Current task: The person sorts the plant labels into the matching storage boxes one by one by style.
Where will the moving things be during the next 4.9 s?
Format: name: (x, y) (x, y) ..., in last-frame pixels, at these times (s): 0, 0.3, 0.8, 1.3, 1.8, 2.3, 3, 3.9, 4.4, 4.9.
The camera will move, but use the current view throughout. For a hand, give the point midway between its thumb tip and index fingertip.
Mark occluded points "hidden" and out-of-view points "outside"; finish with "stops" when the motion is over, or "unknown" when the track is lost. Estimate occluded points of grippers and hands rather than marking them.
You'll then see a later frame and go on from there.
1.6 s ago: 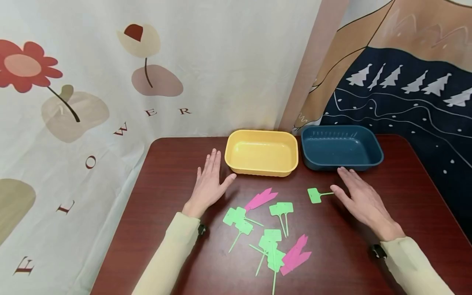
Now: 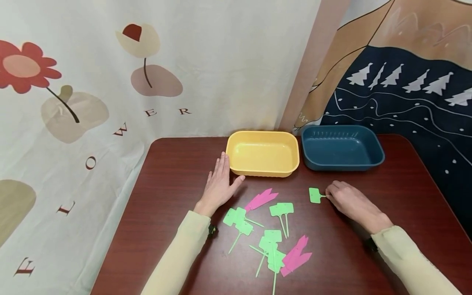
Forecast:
right hand: (322, 198) (325, 199) (328, 200) (327, 199) (324, 198) (325, 198) (310, 198) (310, 199) (327, 191) (346, 193)

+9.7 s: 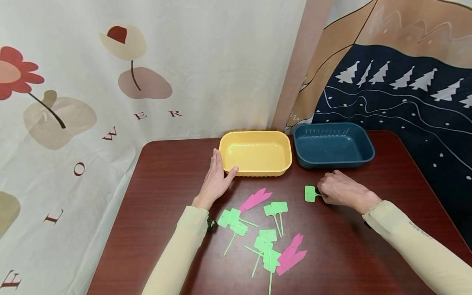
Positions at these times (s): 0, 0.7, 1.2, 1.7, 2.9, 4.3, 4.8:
green T-shaped plant label: (312, 194) (313, 195) (312, 191) (293, 169) (253, 160) stops
right hand: (319, 195) (320, 199) (316, 198) (297, 175) (256, 159) (270, 218) (273, 224)

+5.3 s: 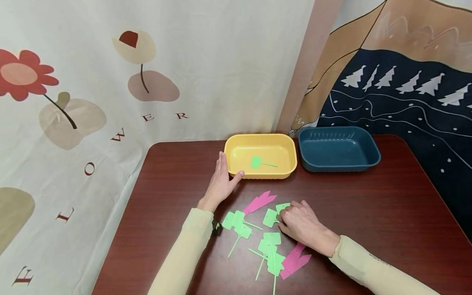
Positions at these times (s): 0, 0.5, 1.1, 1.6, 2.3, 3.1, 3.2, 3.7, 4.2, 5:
green T-shaped plant label: (271, 218) (272, 213) (268, 178) (260, 162) (257, 156) (257, 162) stops
right hand: (276, 225) (277, 220) (272, 184) (263, 165) (258, 159) (267, 172) (269, 176) (277, 193) (281, 212) (290, 220)

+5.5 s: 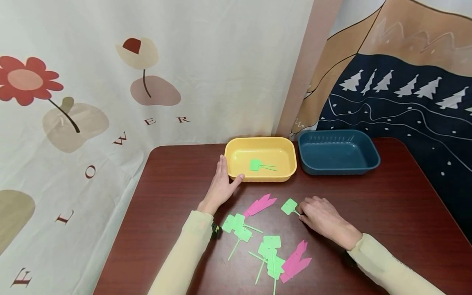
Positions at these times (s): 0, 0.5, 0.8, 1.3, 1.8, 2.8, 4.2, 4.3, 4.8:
green T-shaped plant label: (291, 207) (290, 209) (290, 211) (290, 211) (289, 212) (276, 174) (258, 160) (258, 160) (257, 165)
right hand: (295, 217) (298, 217) (298, 217) (299, 216) (297, 215) (284, 180) (266, 163) stops

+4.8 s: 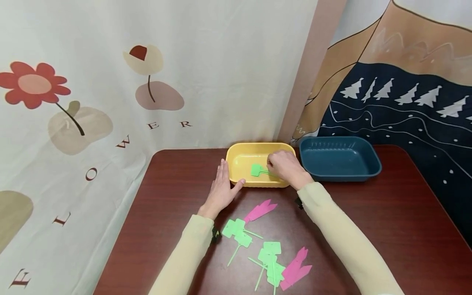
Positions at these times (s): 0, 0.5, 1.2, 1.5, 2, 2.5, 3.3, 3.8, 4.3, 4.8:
green T-shaped plant label: (240, 227) (240, 227) (240, 227) (240, 227) (240, 227) (240, 228) (240, 231) (250, 219) (257, 204) (261, 190)
right hand: (266, 167) (269, 176) (267, 196) (259, 208) (248, 226) (247, 232) (250, 229) (259, 220) (265, 207) (270, 194)

